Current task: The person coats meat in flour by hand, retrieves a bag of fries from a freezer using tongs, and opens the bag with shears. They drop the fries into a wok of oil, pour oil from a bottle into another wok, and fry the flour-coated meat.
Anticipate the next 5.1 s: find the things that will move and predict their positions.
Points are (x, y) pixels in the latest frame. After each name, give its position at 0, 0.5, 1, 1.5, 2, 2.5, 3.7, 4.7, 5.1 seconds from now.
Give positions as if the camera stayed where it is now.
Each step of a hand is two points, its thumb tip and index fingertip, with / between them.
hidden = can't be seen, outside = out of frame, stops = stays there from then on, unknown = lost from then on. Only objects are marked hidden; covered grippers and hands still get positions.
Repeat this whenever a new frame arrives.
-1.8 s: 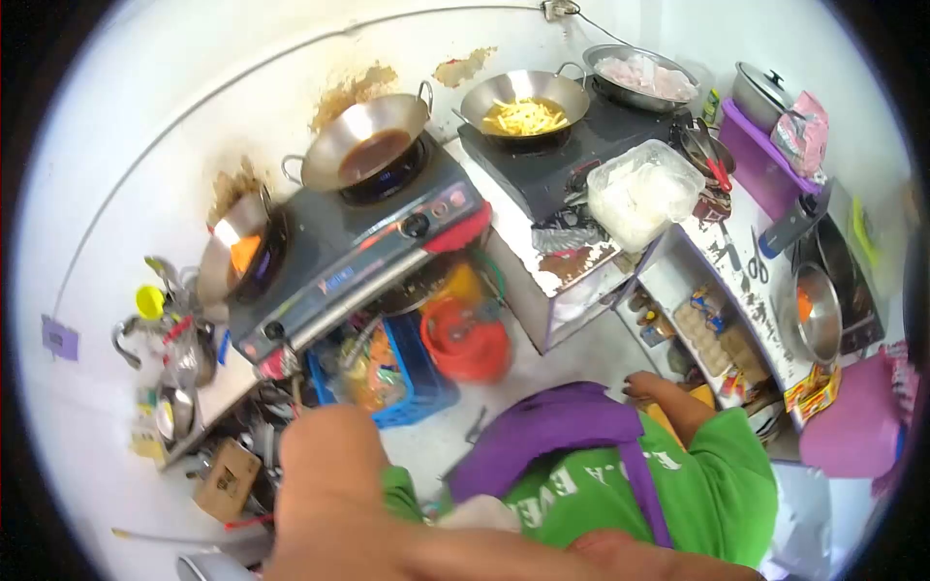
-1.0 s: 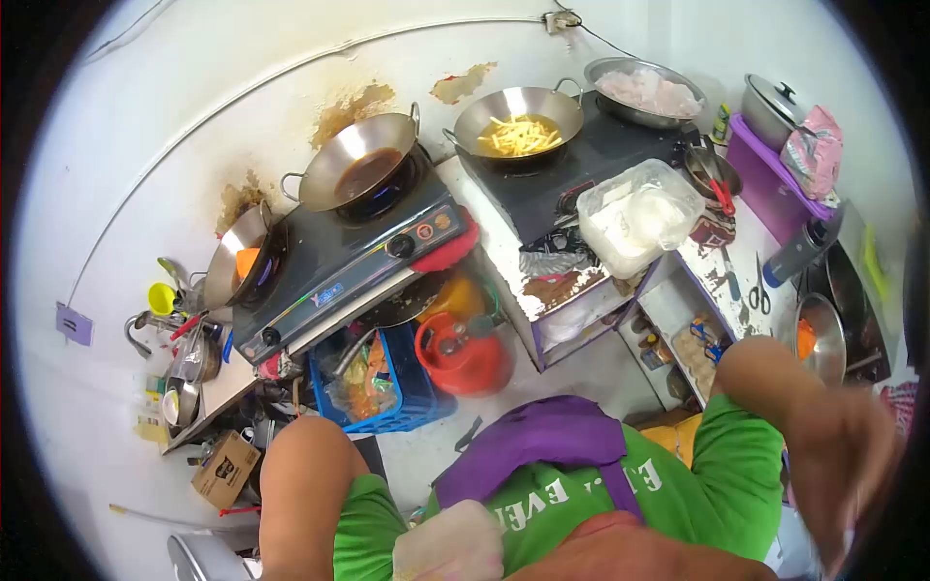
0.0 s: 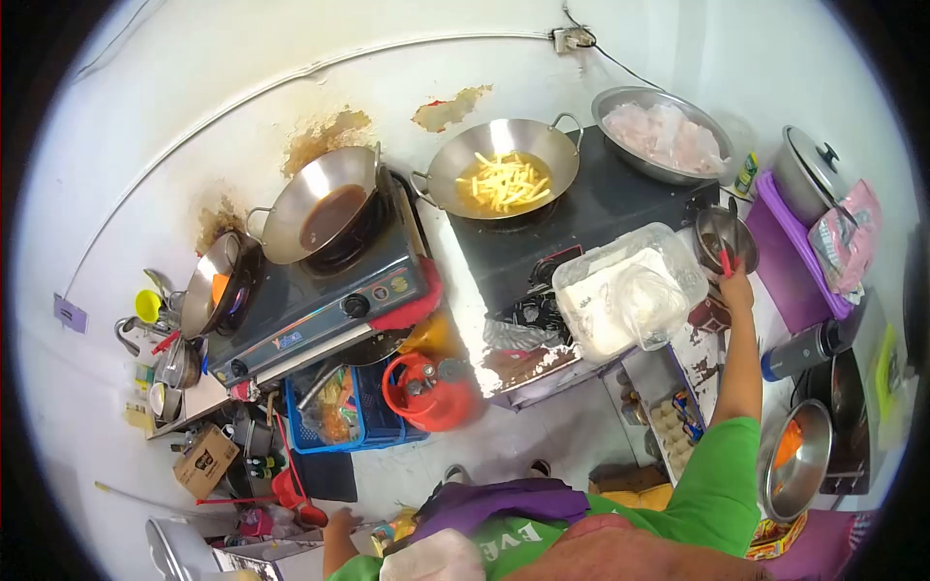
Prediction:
red-handled metal tongs: (724, 253) (634, 219) (489, 182) (498, 185) (512, 169) (610, 205) (732, 266) stops
left hand: (362, 516)/(349, 504) (403, 459)/(393, 448) (404, 468)/(396, 459) (400, 439)/(402, 437) (315, 472)/(327, 467) outside (514, 448)/(513, 439) (491, 537)/(486, 524) (491, 534)/(487, 521)
right hand: (716, 272)/(743, 259) (671, 275)/(681, 247) (509, 194)/(531, 187) (521, 197)/(538, 185) (540, 194)/(545, 172) (647, 254)/(655, 225) (702, 349)/(702, 337) (530, 407)/(535, 397) (529, 408)/(533, 399)

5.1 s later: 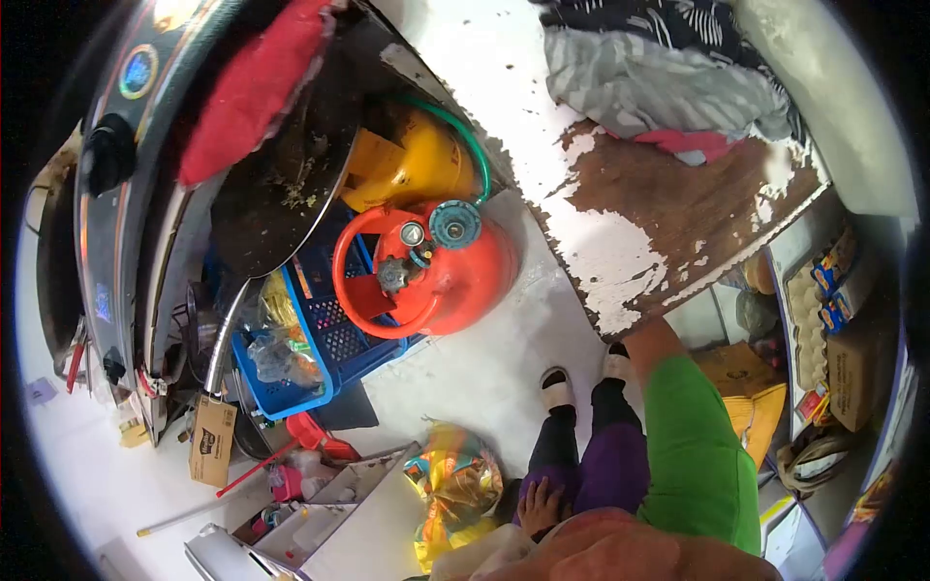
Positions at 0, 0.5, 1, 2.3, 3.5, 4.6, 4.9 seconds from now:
left hand: (569, 503)/(561, 484) (605, 532)/(567, 490) unknown
right hand: (597, 271)/(600, 254) (632, 445)/(638, 415) unknown

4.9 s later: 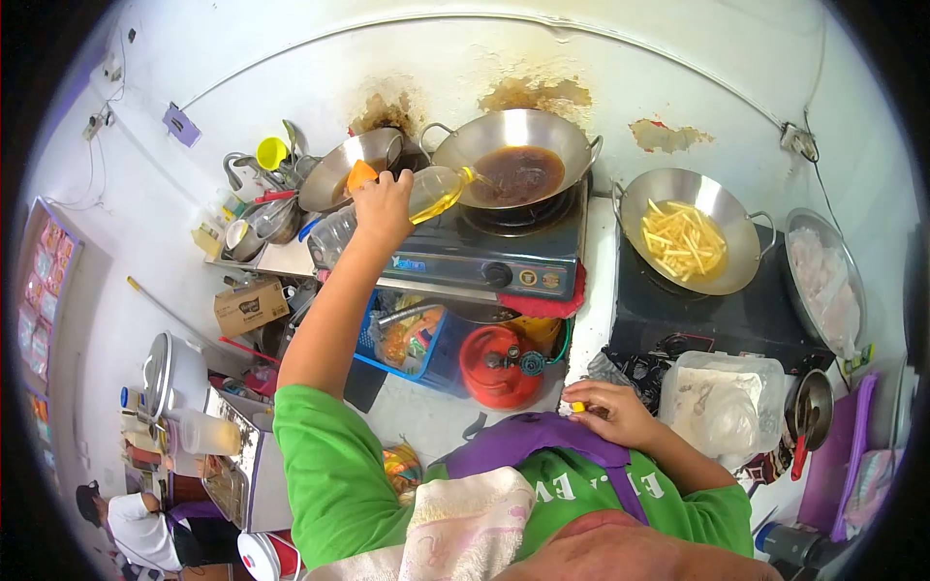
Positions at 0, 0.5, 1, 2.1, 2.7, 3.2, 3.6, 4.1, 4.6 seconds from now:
clear plastic oil bottle: (392, 212) (390, 213) (412, 225) (549, 493) (566, 512) (571, 477) (585, 443) hidden hidden
yellow bottle cap: (577, 407) (564, 407) (570, 335) (593, 512) (594, 534) (593, 497) (588, 447) hidden hidden
left hand: (405, 224)/(404, 179) (405, 227)/(399, 183) (425, 239)/(398, 191) (526, 507)/(564, 480) (542, 516)/(572, 501) (554, 485)/(574, 464) (505, 499)/(510, 485) (501, 500)/(505, 490) (547, 502)/(552, 493)
right hand: (576, 420)/(568, 401) (564, 420)/(558, 399) (570, 351)/(567, 322) (586, 525)/(597, 504) (588, 540)/(595, 534) (586, 498)/(597, 493) (582, 447)/(591, 443) (578, 425)/(585, 421) (522, 536)/(524, 531)

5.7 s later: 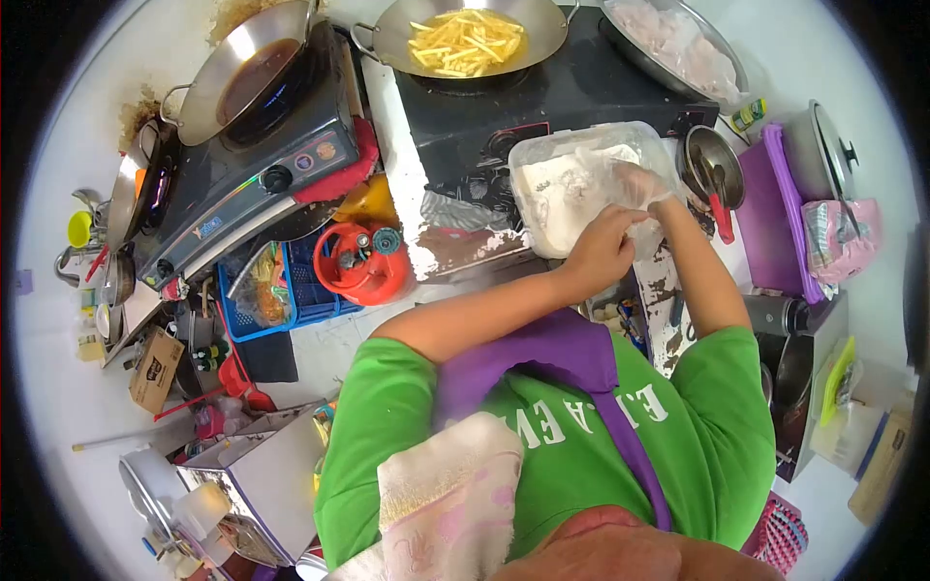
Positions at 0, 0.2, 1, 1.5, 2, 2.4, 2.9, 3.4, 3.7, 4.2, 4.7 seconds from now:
flour-coated meat piece: hidden hidden (600, 183) (617, 159) (624, 134) outside (259, 63) (253, 80) stops
left hand: (629, 242)/(644, 218) (637, 253)/(653, 226) (292, 196)/(278, 180) (271, 203)/(254, 201) (286, 302)/(277, 297) (300, 324)/(292, 316) (313, 356)/(304, 350) (332, 344)/(323, 338) (370, 343)/(362, 337) (367, 335)/(359, 328) (379, 346)/(371, 338)
right hand: (611, 165)/(608, 159) (599, 168)/(598, 163) (594, 181)/(592, 158) (613, 170)/(614, 153) (628, 130)/(620, 114) outside (224, 71)/(235, 49) (203, 32)/(211, 11) (392, 40)/(389, 14) (577, 208)/(581, 191) (588, 188)/(593, 175)

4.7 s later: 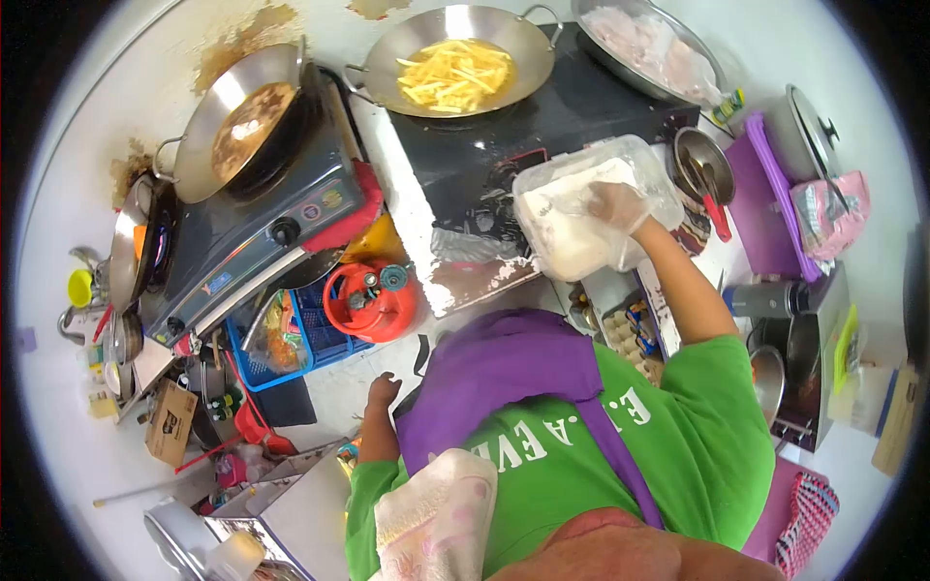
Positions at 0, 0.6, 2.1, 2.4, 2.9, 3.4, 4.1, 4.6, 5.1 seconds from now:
flour-coated meat piece: (589, 202) (388, 39) hidden hidden hidden hidden hidden hidden hidden
flour-coated meat piece: hidden hidden hidden hidden (563, 199) (571, 206) (577, 197) (549, 126) (194, 157)
left hand: (401, 382)/(391, 375) (389, 388)/(381, 384) (373, 360)/(366, 353) (379, 362)/(370, 356) (385, 385)/(375, 382) (387, 380)/(378, 375) (385, 391)/(376, 387) (376, 381)/(368, 378) (378, 405)/(372, 404)
right hand: (591, 209)/(593, 195) (406, 13)/outside (551, 249)/(545, 233) (543, 234)/(539, 221) (561, 210)/(556, 193) (574, 211)/(568, 192) (580, 208)/(577, 193) (557, 149)/(547, 112) (210, 161)/(203, 144)

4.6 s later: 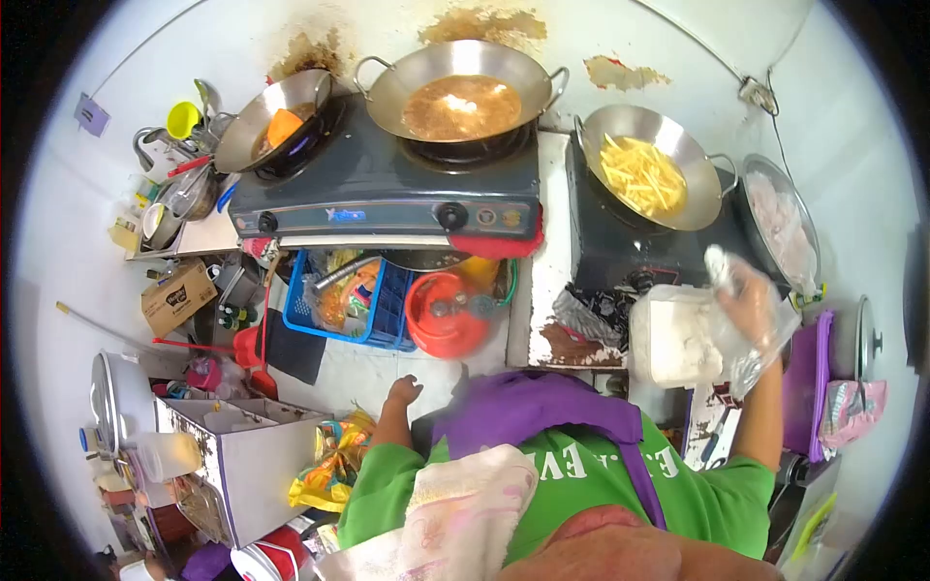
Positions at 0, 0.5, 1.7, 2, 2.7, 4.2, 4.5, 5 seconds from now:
flour-coated meat piece: (719, 270) (425, 96) hidden hidden hidden hidden hidden hidden
flour-coated meat piece: hidden hidden hidden hidden (696, 318) (435, 84) hidden hidden
left hand: (423, 387)/(414, 380) (409, 408)/(400, 403) (450, 370)/(445, 358) (450, 382)/(443, 371) (432, 392)/(423, 383) (395, 419)/(388, 417) (405, 388)/(398, 383) (424, 371)/(419, 361)
right hand: (718, 289)/(721, 259) (442, 111)/(439, 91) (699, 321)/(702, 308) (699, 328)/(702, 312) (693, 332)/(702, 307) (445, 51)/(464, 30) (558, 35)/(571, 21) (706, 350)/(707, 337)

